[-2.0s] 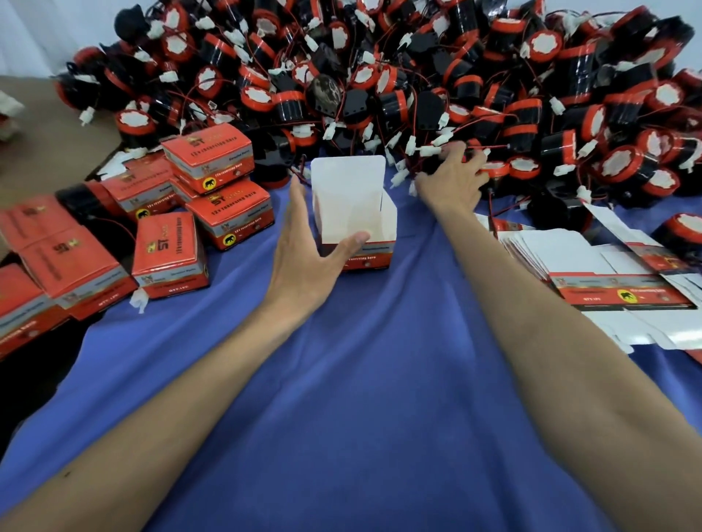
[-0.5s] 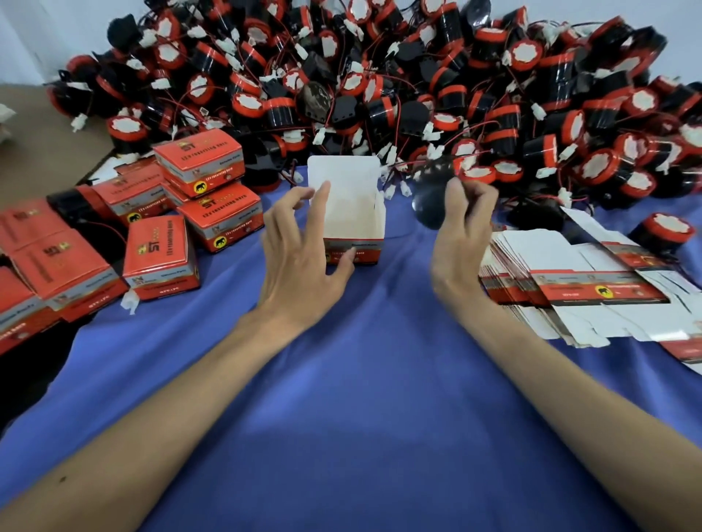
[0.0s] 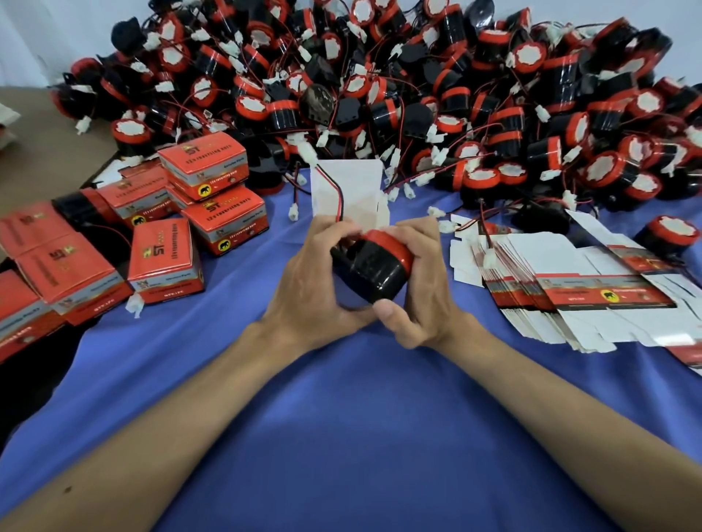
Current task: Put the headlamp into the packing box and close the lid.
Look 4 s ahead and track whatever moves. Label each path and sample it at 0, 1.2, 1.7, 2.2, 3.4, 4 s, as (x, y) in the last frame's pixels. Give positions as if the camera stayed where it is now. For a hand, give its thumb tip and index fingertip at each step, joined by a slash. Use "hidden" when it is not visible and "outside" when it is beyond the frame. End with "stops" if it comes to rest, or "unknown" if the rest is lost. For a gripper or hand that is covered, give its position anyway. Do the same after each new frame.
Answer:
black and red wired headlamp: (373, 264) (339, 221) (324, 208) (328, 233) (357, 258) (359, 267)
left hand: (391, 295)/(359, 224) (350, 237)/(311, 191) (335, 218)/(286, 175) (339, 231)/(313, 181) (340, 231)/(371, 218) (335, 223)/(385, 241)
right hand: (374, 275)/(380, 223) (374, 240)/(362, 223) (369, 249)/(345, 232) (355, 255)/(356, 238) (332, 268)/(325, 229) (328, 277)/(328, 228)

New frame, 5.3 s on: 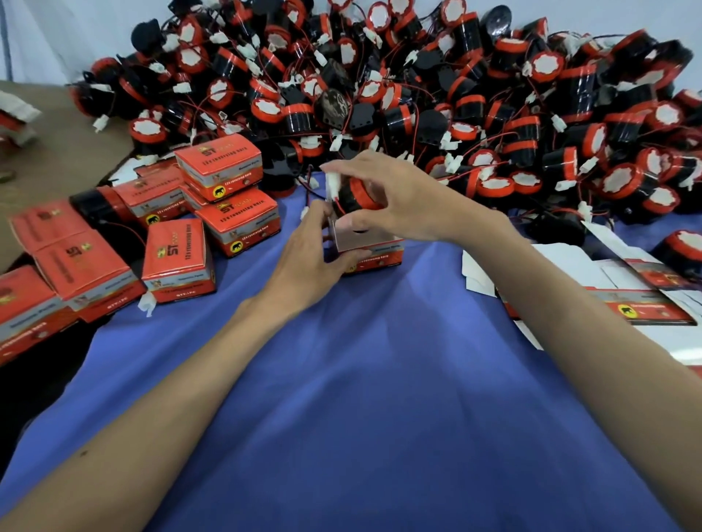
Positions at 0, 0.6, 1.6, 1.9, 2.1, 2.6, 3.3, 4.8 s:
black and red wired headlamp: (358, 195) (350, 227) (359, 236) (362, 232) (370, 230) stops
left hand: (365, 247)/(343, 224) (364, 247)/(337, 226) (366, 249)/(348, 196) (360, 243)/(338, 182) (359, 243)/(338, 182) (344, 237)/(344, 223) (354, 244)/(344, 234) (358, 236)/(345, 242)
right hand: (335, 217)/(322, 162) (344, 235)/(333, 222) (387, 228)/(366, 244) (405, 237)/(380, 235) (400, 256)/(383, 248) (399, 256)/(376, 241) (401, 252)/(381, 236) (395, 254)/(382, 243)

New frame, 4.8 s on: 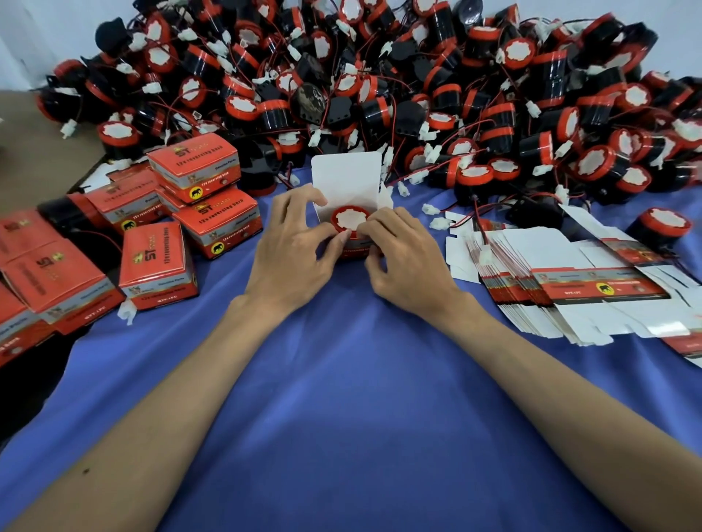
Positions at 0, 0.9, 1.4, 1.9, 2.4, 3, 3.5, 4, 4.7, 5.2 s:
red carton with white-lined lid: (352, 235) (354, 235) (355, 237) (358, 238) (353, 238) (358, 245) (366, 256) (360, 259) stops
left hand: (341, 231)/(328, 237) (342, 241)/(333, 241) (342, 242)/(332, 241) (343, 241)/(333, 238) (344, 241)/(344, 225) (355, 251)/(346, 235) (362, 262)/(331, 252) (340, 209)/(342, 234) (344, 225)/(323, 229) (341, 223)/(343, 210)
right hand: (378, 246)/(365, 236) (382, 244)/(374, 233) (382, 245)/(378, 240) (400, 227)/(399, 192) (384, 239)/(367, 225) (390, 226)/(393, 192) (391, 185)/(371, 215) (373, 208)/(358, 215) (360, 228)/(357, 213) (364, 222)/(358, 212)

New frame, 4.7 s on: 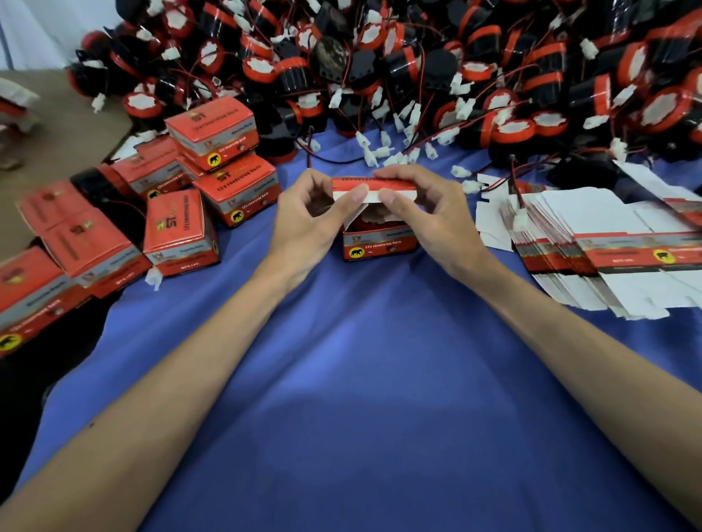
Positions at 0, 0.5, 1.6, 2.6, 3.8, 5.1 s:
left hand: (362, 188)/(340, 194) (360, 186)/(361, 172) (364, 215)/(361, 186) (377, 228)/(380, 195) (370, 227)/(372, 192) (370, 228)/(374, 197)
right hand: (380, 191)/(377, 175) (384, 185)/(378, 174) (393, 210)/(396, 175) (398, 216)/(396, 189) (393, 230)/(383, 196) (389, 228)/(378, 194)

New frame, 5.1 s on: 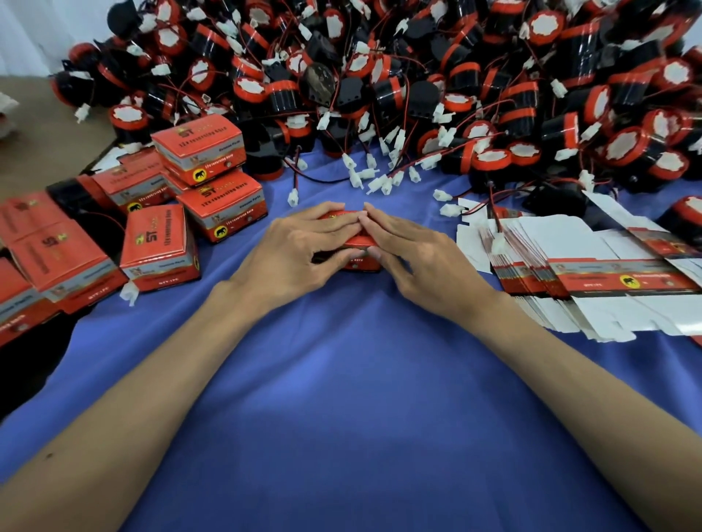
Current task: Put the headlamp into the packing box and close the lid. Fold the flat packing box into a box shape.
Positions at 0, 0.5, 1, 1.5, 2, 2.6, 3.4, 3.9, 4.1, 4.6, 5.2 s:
red carton with white-lined lid: (352, 243) (317, 229) (274, 208) (242, 221) stops
red and white folding carton: (621, 275) (621, 275) (621, 275) (615, 278) (610, 281) (387, 200) (382, 210) (373, 216) (361, 225) (366, 233) (394, 216)
left hand: (354, 248)/(358, 218) (336, 245)/(318, 202) (299, 223)/(288, 191) unknown
right hand: (373, 248)/(363, 214) (365, 256)/(357, 223) (365, 260)/(358, 240) (364, 252)/(348, 235) (365, 264)/(362, 250) (443, 189)/(418, 208) (427, 196)/(390, 201) (404, 208)/(379, 202) (379, 236)/(383, 175) (398, 247)/(376, 179) (393, 224)/(407, 163)

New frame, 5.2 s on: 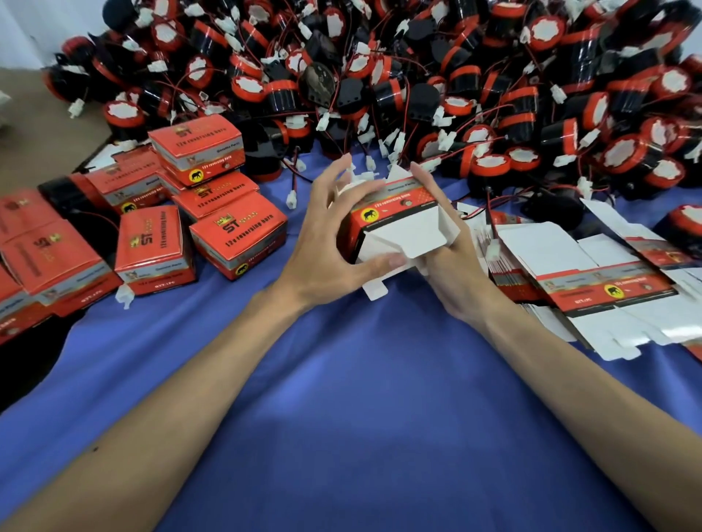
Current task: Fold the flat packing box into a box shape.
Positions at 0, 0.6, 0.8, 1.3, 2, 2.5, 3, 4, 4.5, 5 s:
red and white folding carton: (395, 223) (360, 222) (366, 222) (375, 220) (379, 218) (389, 223) (373, 223) (375, 223) (381, 225) (365, 215)
left hand: (399, 254)/(378, 184) (354, 213)/(346, 171) (367, 220)/(357, 181) (345, 208)/(364, 184) (390, 237)/(369, 188) (390, 235)/(379, 193) (379, 224)/(364, 192) (363, 209)/(360, 198) (390, 232)/(374, 199) (352, 202)/(349, 186)
right hand: (393, 229)/(408, 168) (361, 268)/(387, 173) (362, 251)/(389, 177) (378, 226)/(402, 186) (393, 228)/(385, 188) (415, 235)/(401, 191) (387, 221)/(387, 178) (366, 244)/(394, 174) (399, 233)/(400, 189) (419, 201)/(397, 171)

